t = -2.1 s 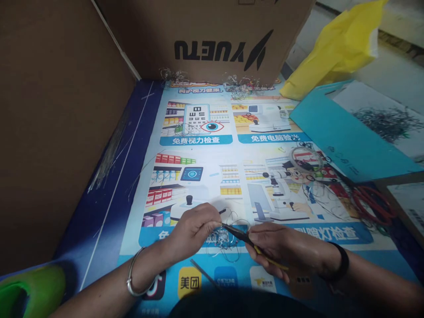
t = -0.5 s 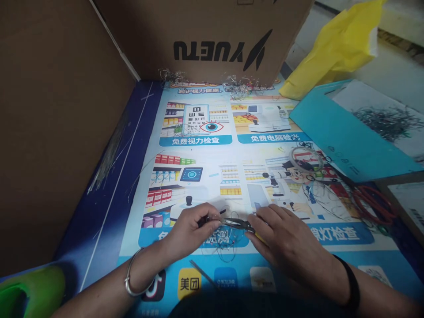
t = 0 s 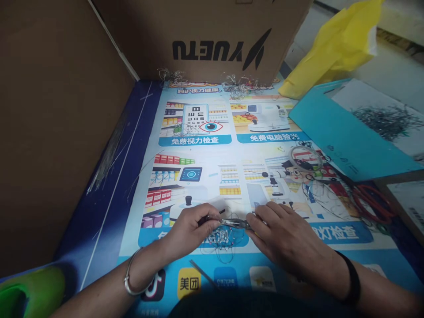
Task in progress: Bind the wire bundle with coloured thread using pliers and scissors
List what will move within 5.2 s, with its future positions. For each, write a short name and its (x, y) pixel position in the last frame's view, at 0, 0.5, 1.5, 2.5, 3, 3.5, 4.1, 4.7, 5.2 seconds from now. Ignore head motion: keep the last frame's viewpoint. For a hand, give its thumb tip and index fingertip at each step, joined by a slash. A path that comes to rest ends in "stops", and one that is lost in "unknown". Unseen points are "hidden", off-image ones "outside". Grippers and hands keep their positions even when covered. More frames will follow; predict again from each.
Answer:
yellow-handled needle-nose pliers: (246, 225) (247, 226) (246, 225) (248, 230) (248, 229) (248, 227) (245, 216) stops
tangled thin wire bundle: (223, 235) (222, 236) (222, 236) (222, 239) (222, 239) (223, 238) (222, 223) (222, 218) (221, 219)
left hand: (219, 221)/(219, 224) (219, 223)/(221, 225) (219, 223)/(219, 224) (219, 225)/(220, 228) (218, 223)/(220, 226) (219, 222)/(220, 225) (218, 213)/(218, 213) (219, 213)/(215, 212) (218, 213)/(213, 211)
right hand: (251, 229)/(249, 225) (252, 231)/(249, 226) (258, 227)/(250, 223) (251, 232)/(253, 235) (249, 230)/(250, 231) (250, 227)/(251, 229) (245, 219)/(240, 217) (246, 217)/(245, 220) (245, 218)/(241, 217)

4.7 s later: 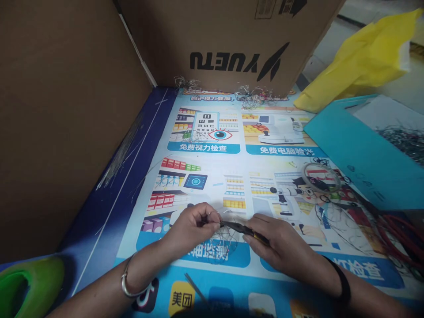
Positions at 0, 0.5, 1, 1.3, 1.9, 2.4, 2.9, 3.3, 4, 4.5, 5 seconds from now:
yellow-handled needle-nose pliers: (249, 232) (248, 232) (245, 230) (245, 231) (245, 230) (243, 228) (243, 229) (245, 229) (243, 227) (242, 226) (248, 215)
tangled thin wire bundle: (223, 233) (222, 234) (220, 235) (219, 236) (219, 239) (219, 238) (218, 239) (219, 236) (219, 237) (219, 238) (217, 219)
left hand: (220, 227)/(216, 225) (219, 226)/(214, 223) (219, 226)/(215, 224) (219, 224)/(215, 222) (219, 222)/(213, 223) (218, 221)/(212, 221) (220, 221)/(211, 221) (221, 219)/(211, 218) (221, 219)/(212, 218) (220, 219)/(211, 219) (213, 211)/(207, 212)
right hand: (249, 235)/(248, 238) (248, 236)/(243, 234) (249, 232)/(249, 231) (251, 231)/(251, 231) (251, 232)/(247, 225) (249, 231)/(245, 224) (248, 229)/(244, 224) (243, 229)/(241, 226) (244, 227)/(242, 224) (247, 228)/(244, 225) (244, 215)/(244, 207)

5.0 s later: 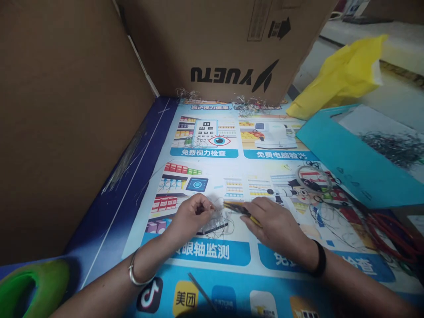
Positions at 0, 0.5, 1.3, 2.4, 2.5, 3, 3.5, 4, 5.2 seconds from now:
yellow-handled needle-nose pliers: (246, 212) (245, 185) stops
tangled thin wire bundle: (218, 219) (215, 203) (215, 203) (216, 203) (216, 204) (217, 205) (218, 207) (217, 206) (220, 211)
left hand: (215, 211)/(208, 212) (212, 194)/(210, 193) (210, 192)/(209, 200) (206, 193)/(212, 192) (206, 193)/(212, 192) (206, 193)/(215, 193) (212, 200)/(220, 201) (212, 197)/(216, 198) (209, 208)/(219, 192)
right hand: (243, 215)/(243, 208) (229, 202)/(233, 193) (228, 198)/(227, 201) (227, 206)/(221, 201) (226, 206)/(220, 202) (227, 204)/(225, 204) (228, 204)/(226, 204) (229, 202)/(223, 200) (227, 198)/(223, 202)

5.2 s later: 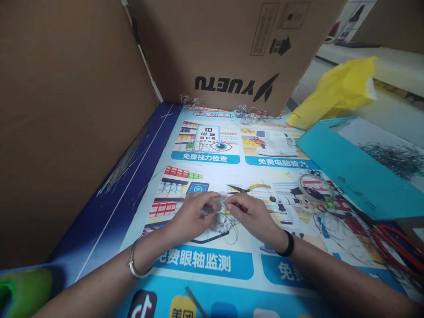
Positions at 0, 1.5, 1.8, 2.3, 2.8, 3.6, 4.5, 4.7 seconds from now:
left hand: (210, 214)/(221, 197) (212, 215)/(219, 200) (217, 216)/(220, 197) (222, 215)/(221, 195) (221, 215)/(220, 194) (221, 215)/(220, 196) (223, 220)/(221, 196) (222, 223)/(223, 197)
right hand: (229, 205)/(225, 208) (229, 202)/(226, 206) (229, 202)/(226, 206) (229, 206)/(223, 211) (231, 218)/(222, 208) stops

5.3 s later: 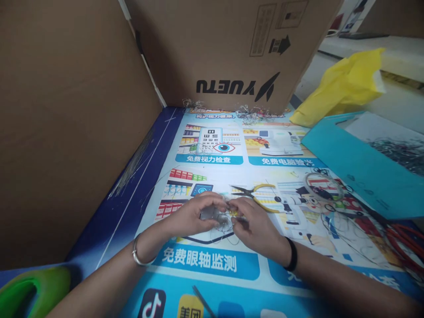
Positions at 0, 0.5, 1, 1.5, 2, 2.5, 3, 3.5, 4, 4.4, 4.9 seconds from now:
left hand: (219, 225)/(230, 208) (214, 215)/(230, 216) (219, 214)/(224, 219) (214, 214)/(218, 219) (215, 216)/(215, 218) (215, 217)/(216, 217) (215, 217)/(217, 218) stops

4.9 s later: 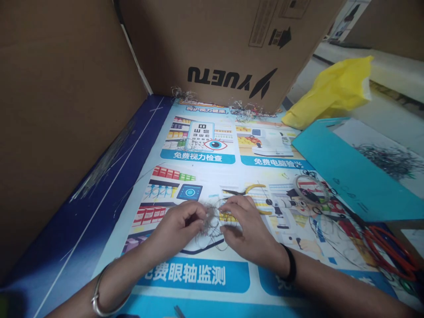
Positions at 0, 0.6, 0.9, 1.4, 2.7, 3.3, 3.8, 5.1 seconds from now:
right hand: (227, 227)/(220, 213) (227, 226)/(227, 198) (227, 226)/(226, 201) (226, 226)/(223, 202) (226, 226)/(221, 209) stops

